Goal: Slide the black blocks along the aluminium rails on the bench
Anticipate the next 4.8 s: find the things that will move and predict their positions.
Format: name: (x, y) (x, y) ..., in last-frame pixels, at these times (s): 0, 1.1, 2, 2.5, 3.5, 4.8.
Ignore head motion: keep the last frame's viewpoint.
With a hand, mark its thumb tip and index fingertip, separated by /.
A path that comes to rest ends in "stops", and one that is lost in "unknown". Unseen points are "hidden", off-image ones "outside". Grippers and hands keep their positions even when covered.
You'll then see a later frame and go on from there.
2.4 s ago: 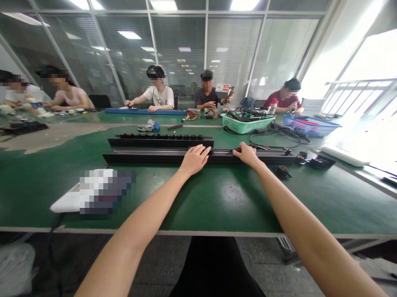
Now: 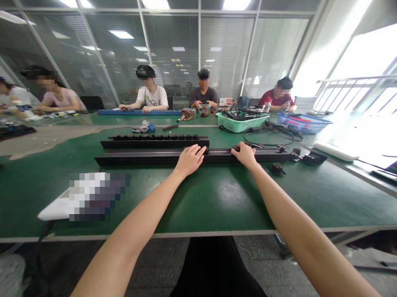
black slider block: (238, 148) (239, 149) (241, 148) (242, 149) (244, 149) (246, 148)
right hand: (233, 150)/(236, 150) (234, 149)/(238, 151) (237, 149)/(241, 150) (239, 149)/(243, 149) (240, 149)/(248, 148) (242, 149)/(250, 147)

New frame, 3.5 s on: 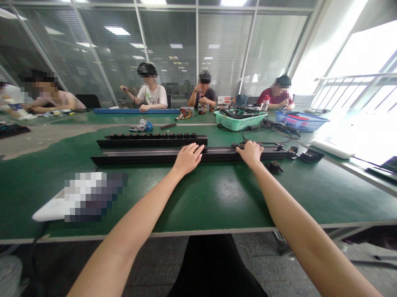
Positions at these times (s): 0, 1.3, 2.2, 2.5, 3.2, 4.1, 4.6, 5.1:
black slider block: (243, 147) (245, 146) (246, 146) (246, 147) (248, 146) (250, 147) (252, 146) (253, 146)
right hand: (238, 148)/(246, 146) (240, 147)/(248, 145) (243, 147)/(251, 145) (243, 147)/(252, 145) (245, 147)/(253, 145) (247, 147)/(255, 145) (249, 147)/(257, 145) (250, 147)/(259, 144)

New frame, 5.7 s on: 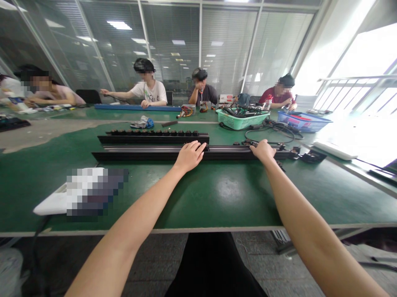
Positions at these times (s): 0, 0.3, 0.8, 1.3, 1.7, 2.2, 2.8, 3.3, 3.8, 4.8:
black slider block: (256, 146) (257, 146) (259, 146) (263, 146) (264, 147) (266, 146) (266, 147) (268, 147) (270, 147) (272, 148)
right hand: (252, 147)/(263, 144) (251, 147)/(263, 144) (252, 147)/(261, 146) (257, 146)/(265, 148) (257, 146)/(265, 149) (259, 147)/(265, 149) (261, 148)/(266, 149) (261, 147)/(267, 149) (263, 148)/(269, 149) (267, 147)/(273, 145)

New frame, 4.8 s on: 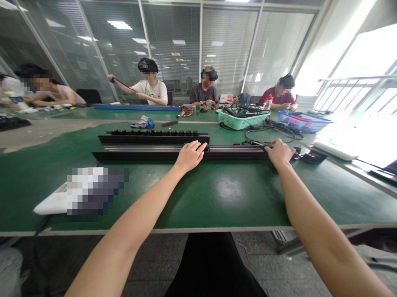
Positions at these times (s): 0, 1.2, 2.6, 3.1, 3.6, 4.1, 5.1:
right hand: (267, 147)/(273, 145) (273, 147)/(273, 145) (270, 147)/(272, 145) (262, 144)/(274, 143) (264, 143)/(281, 142) stops

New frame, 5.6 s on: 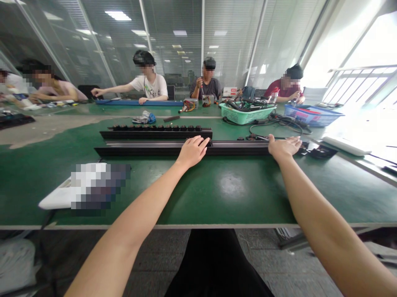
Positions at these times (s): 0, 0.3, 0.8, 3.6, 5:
right hand: (273, 134)/(293, 137) (277, 135)/(297, 138) (279, 135)/(296, 137) (303, 145)/(299, 141) (205, 142)/(202, 141)

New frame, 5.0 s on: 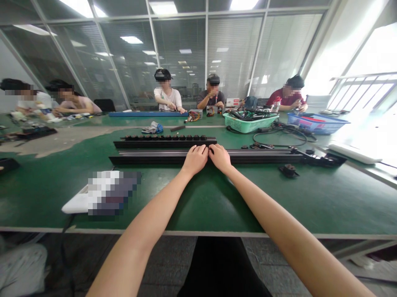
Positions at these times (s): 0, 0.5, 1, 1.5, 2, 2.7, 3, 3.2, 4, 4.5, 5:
black slider block: (211, 150) (211, 150) (212, 150) (213, 150) (214, 151) (214, 151) (214, 151) (215, 151) (219, 151) stops
right hand: (211, 150)/(207, 150) (210, 150)/(207, 150) (212, 150)/(208, 150) (213, 150)/(209, 150) (214, 150)/(210, 150) (214, 151)/(211, 149) (215, 151)/(212, 151) (215, 150)/(212, 151) (216, 150)/(216, 150) (218, 150)/(217, 151) (219, 150)/(221, 150)

